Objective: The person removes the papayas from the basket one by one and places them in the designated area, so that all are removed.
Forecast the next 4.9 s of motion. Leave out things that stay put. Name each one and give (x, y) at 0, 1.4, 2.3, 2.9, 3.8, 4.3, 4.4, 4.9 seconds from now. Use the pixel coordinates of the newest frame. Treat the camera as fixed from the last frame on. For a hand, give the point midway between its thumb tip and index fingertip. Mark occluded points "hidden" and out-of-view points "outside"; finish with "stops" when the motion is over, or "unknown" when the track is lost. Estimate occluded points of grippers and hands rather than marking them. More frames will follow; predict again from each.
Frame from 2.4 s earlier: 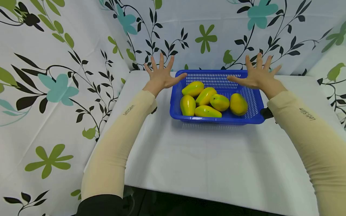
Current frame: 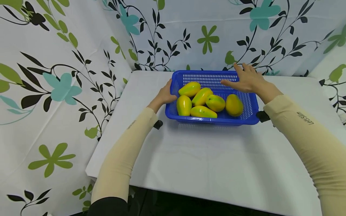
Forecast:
yellow-green papaya: (234, 106) (234, 106) (220, 107) (218, 108) (223, 94) (242, 83) (246, 81) (255, 92)
left hand: (170, 88) (157, 89) stops

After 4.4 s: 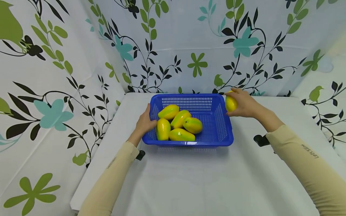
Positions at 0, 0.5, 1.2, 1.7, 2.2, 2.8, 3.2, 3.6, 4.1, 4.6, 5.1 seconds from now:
yellow-green papaya: (231, 104) (241, 113) (236, 121) stops
right hand: (223, 105) (232, 111) (228, 119) (228, 119) (226, 107) (204, 101) (190, 104) (181, 110) (180, 114) (180, 118) (185, 119)

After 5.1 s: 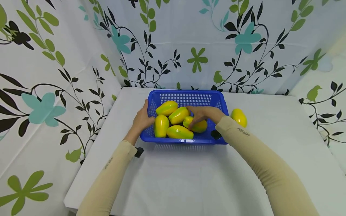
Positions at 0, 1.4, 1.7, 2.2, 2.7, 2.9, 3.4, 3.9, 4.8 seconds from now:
yellow-green papaya: (195, 124) (202, 105) (210, 97) (225, 91) (235, 93) (236, 96) (239, 102) (232, 103) (232, 104)
right hand: (184, 117) (194, 105) (202, 97) (219, 91) (230, 94) (231, 96) (234, 101) (232, 101) (215, 88)

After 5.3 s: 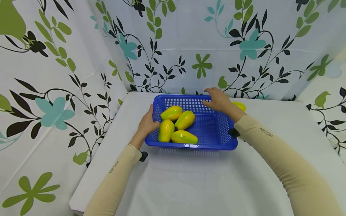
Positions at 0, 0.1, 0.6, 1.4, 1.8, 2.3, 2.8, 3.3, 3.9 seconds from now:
yellow-green papaya: (185, 120) (185, 120) (185, 120) (182, 121) (183, 119) (188, 115) (204, 107) (221, 101) (247, 104)
right hand: (201, 97) (197, 99) (185, 109) (177, 120) (179, 119) (184, 114) (200, 106) (217, 100) (243, 101)

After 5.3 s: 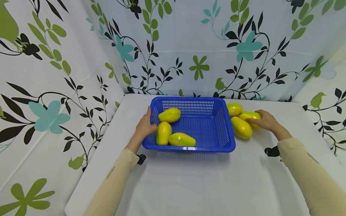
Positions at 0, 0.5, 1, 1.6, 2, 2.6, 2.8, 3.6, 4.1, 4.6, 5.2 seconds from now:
yellow-green papaya: (182, 140) (182, 140) (182, 140) (182, 140) (182, 140) (182, 140) (182, 140) (182, 140) (182, 140) (184, 139) (191, 132)
right hand: (249, 116) (248, 116) (245, 107) (222, 98) (207, 99) (187, 108) (181, 114) (170, 133) (172, 138) (174, 136) (183, 130)

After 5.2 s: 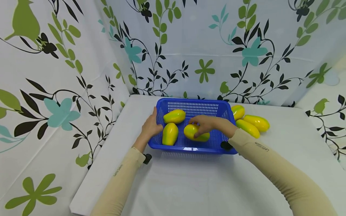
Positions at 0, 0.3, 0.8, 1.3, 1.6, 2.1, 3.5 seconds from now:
yellow-green papaya: (196, 133) (201, 128) (208, 110) (225, 102) (238, 100) (250, 104) (253, 110)
right hand: (188, 131) (194, 125) (204, 110) (221, 102) (234, 100) (247, 104) (251, 109)

